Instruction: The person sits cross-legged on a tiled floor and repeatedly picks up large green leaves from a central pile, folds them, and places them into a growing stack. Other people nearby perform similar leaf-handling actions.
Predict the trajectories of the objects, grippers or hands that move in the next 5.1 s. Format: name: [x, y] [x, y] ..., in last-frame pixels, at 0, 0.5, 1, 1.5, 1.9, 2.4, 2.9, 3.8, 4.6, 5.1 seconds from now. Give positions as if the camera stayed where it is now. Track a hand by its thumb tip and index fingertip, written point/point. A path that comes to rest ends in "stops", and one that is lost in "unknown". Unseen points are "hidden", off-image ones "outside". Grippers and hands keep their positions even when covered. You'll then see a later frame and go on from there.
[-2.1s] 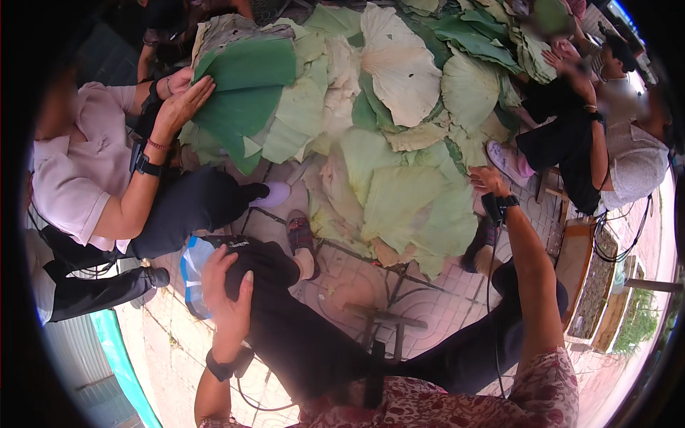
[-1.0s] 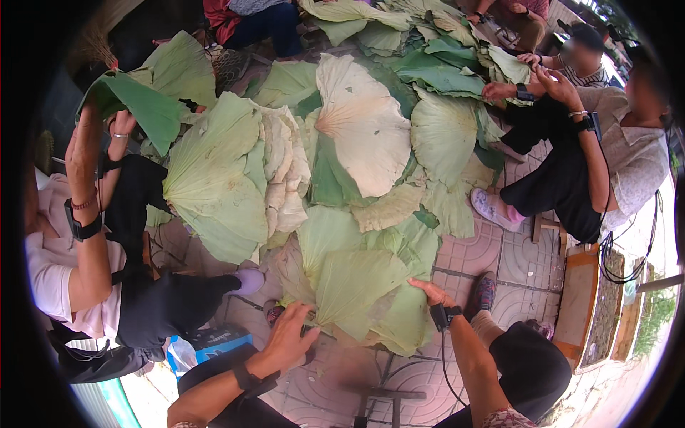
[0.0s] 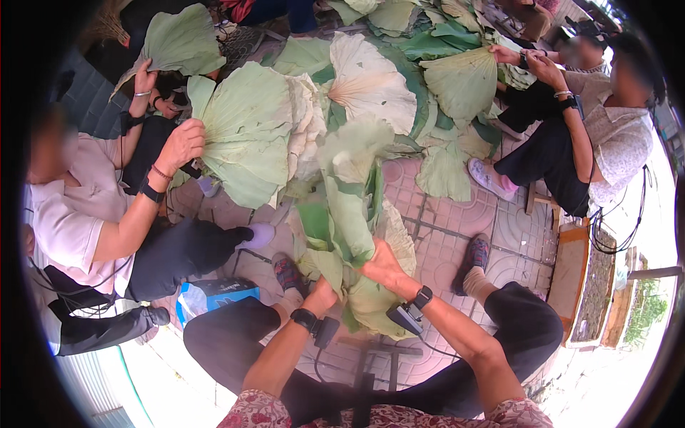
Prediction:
stack of pale green lotus leaves: [351, 225] [342, 295] outside [365, 59] stops
bunch of dried beige lotus leaves: [394, 241] [394, 241] [394, 241] [394, 241] [347, 241] [333, 222] [333, 231] [420, 53] [430, 80] hidden
broad light green lotus leaf: hidden hidden hidden hidden hidden hidden hidden [321, 227] [332, 240] [396, 77]
left hand: [337, 260]/[345, 259] [331, 330]/[347, 325] [361, 137]/[367, 128] [285, 338]/[282, 322] [222, 334]/[201, 314] [211, 325]/[194, 309] [220, 325]/[199, 305] [207, 333]/[193, 315] unknown
right hand: [351, 260]/[351, 246] [339, 349]/[329, 324] unknown

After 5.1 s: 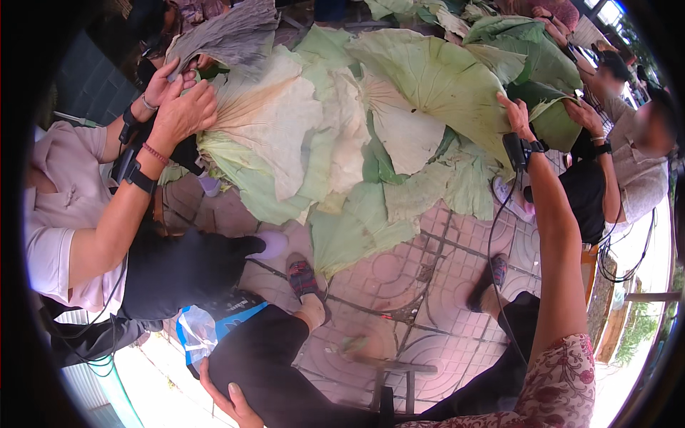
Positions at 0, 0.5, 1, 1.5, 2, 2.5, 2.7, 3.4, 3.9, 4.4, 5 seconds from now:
broad light green lotus leaf: [439, 86] [474, 82] [474, 82] [474, 82] [474, 82] [474, 82] [474, 82] hidden hidden hidden hidden
folded light green lotus leaf: [353, 230] [353, 230] [349, 237] [494, 51] [446, 59] [446, 59] [446, 59] hidden hidden hidden hidden
bunch of dark green and cream lotus leaves: [405, 144] [405, 144] [405, 144] [405, 144] [405, 144] [405, 144] [411, 126] [413, 215] [390, 295] [376, 304] [369, 319]
brown dried folded lotus leaf: hidden hidden [466, 93] [466, 93] [466, 93] [466, 93] [457, 94] [506, 187] [471, 299] [460, 306] [447, 292]
left hand: [228, 382]/[204, 358] [272, 370]/[235, 340] [260, 362]/[223, 334] unknown
right hand: [498, 100]/[503, 105] [412, 212]/[420, 218] [357, 237]/[362, 226] [492, 97]/[491, 106] [461, 136]/[469, 146] [459, 123]/[456, 122] [459, 127]/[459, 127] [444, 243]/[431, 241] [430, 341]/[428, 329] [420, 355]/[422, 349] [410, 250]/[406, 239]

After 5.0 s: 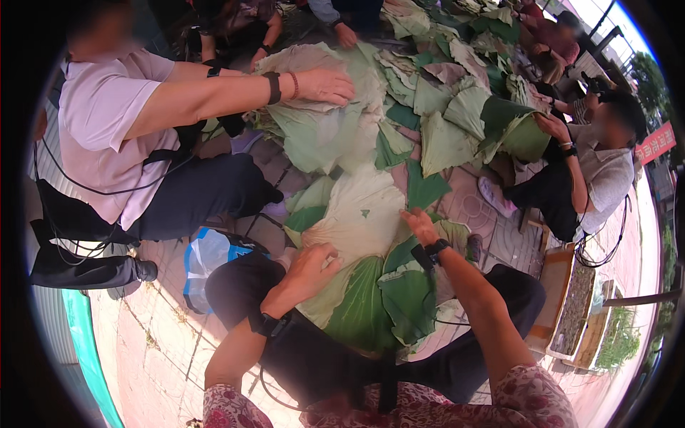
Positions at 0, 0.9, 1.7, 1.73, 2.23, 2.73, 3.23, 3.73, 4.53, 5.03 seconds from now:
pale green fan-shaped lotus leaf: [445, 143] [445, 143] [408, 130] [408, 133] [423, 151] [375, 253] [375, 253] [380, 243] [336, 255] [339, 121]
left hand: [345, 260]/[340, 253] [345, 265]/[343, 253] [340, 277]/[338, 263] [339, 278]/[337, 264] [354, 265]/[350, 256] [349, 262]/[342, 256] [310, 296]/[305, 289] [364, 287]/[355, 276] [336, 296]/[330, 293] [343, 300]/[338, 289]
right hand: [409, 220]/[406, 212] [417, 178]/[432, 172] [403, 169]/[407, 163] [404, 173]/[408, 168] [439, 211]/[439, 209] [459, 404]/[454, 399] [394, 298]/[400, 288] [378, 292]/[396, 276] [337, 278]/[332, 266] [385, 248]/[379, 253]

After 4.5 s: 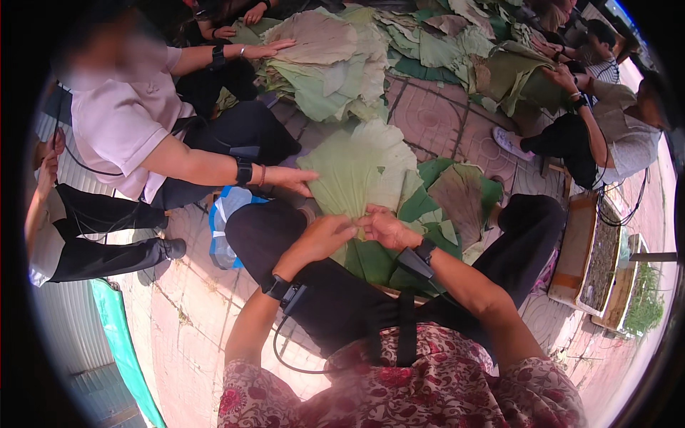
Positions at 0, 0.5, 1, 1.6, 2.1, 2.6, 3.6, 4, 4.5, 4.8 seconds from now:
pale green fan-shaped lotus leaf: [345, 177] [329, 53] [329, 53] [329, 53] [329, 53] [329, 53] hidden hidden hidden hidden
brown dried folded lotus leaf: [458, 198] [458, 198] [449, 202] [490, 164] [469, 128] [441, 108] [420, 128] stops
green lotus leaf with holes: [437, 177] [437, 177] [437, 177] [437, 177] [437, 177] [437, 177] [467, 207] [505, 152] [447, 168] [436, 165]
left hand: [354, 231]/[348, 231] [362, 236]/[357, 227] [357, 233]/[352, 224] [378, 226]/[375, 217] [366, 233]/[363, 224] [370, 236]/[366, 225] [378, 228]/[374, 219] [380, 228]/[376, 218] [366, 244]/[370, 229] [369, 257]/[379, 238]
right hand: [356, 221]/[351, 210] [400, 188]/[395, 195] [462, 233]/[466, 236] [527, 142]/[528, 135] [456, 163]/[454, 155] [452, 140]/[447, 126] [476, 200]/[473, 195] [510, 143]/[509, 146] [457, 190]/[451, 184] [430, 202]/[429, 189]

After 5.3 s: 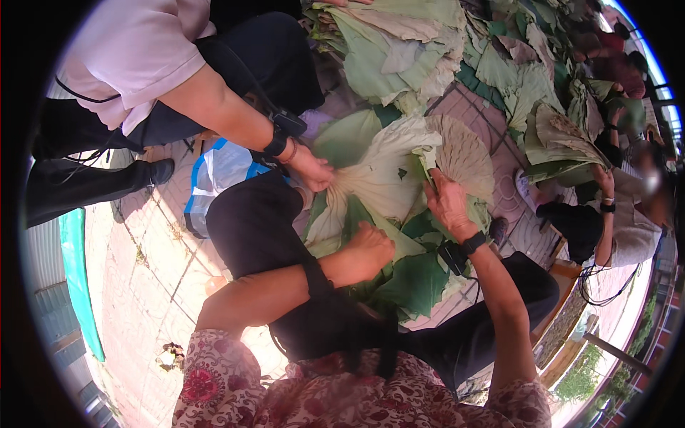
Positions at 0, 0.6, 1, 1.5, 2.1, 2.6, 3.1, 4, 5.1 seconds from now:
green lotus leaf with holes: [428, 166] [492, 132] [460, 155] stops
large pale green veined lotus leaf: [466, 224] [466, 224] [466, 224] [466, 224] [460, 218] [478, 215] [477, 265] [461, 250] [412, 41]
left hand: [367, 261]/[376, 251] [367, 261]/[369, 257] [367, 246]/[365, 234] [365, 244]/[365, 230] [360, 236]/[357, 225] [399, 237]/[397, 221] [425, 232]/[431, 217] [414, 219]/[420, 197] [380, 175]/[377, 165]
right hand: [431, 185]/[434, 178] [513, 156]/[519, 143] [421, 246]/[443, 223] [417, 236]/[424, 241] [444, 219]/[434, 229] [467, 226]/[476, 230] [450, 295]/[453, 286] [455, 212]/[457, 184] [426, 210]/[429, 197]

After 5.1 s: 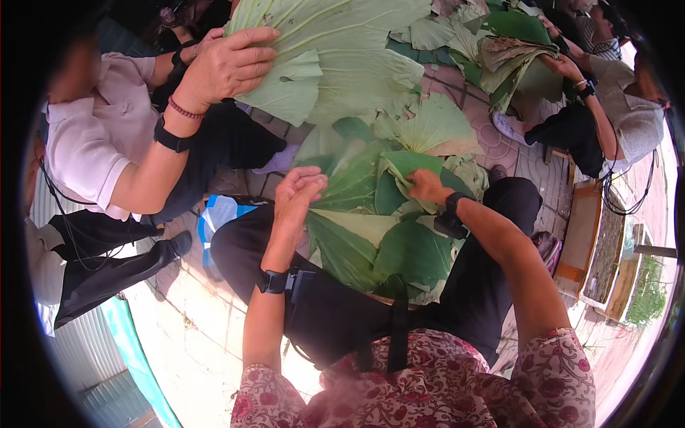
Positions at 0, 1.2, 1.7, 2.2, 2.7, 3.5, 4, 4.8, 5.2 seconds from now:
small folded light green lotus leaf: [409, 173] [318, 197] [351, 205] [377, 229] [365, 185] [356, 178] [366, 189] [267, 167] [242, 172]
dark green folded lotus leaf: hidden [439, 187] [415, 112] [446, 203] stops
left hand: [320, 178]/[319, 171] [312, 170]/[306, 164] [344, 168]/[346, 168] [379, 186]/[384, 180] [353, 180]/[346, 169] [339, 181]/[332, 173] [377, 191]/[366, 179] [254, 168]/[252, 163] [226, 173]/[225, 173]
right hand: [407, 190]/[407, 178] [397, 199]/[403, 192] [434, 129]/[421, 123] [415, 233]/[399, 231] [436, 204]/[426, 202] [446, 258]/[447, 251] [427, 222]/[428, 225] [352, 202]/[352, 197] [342, 225]/[337, 208]

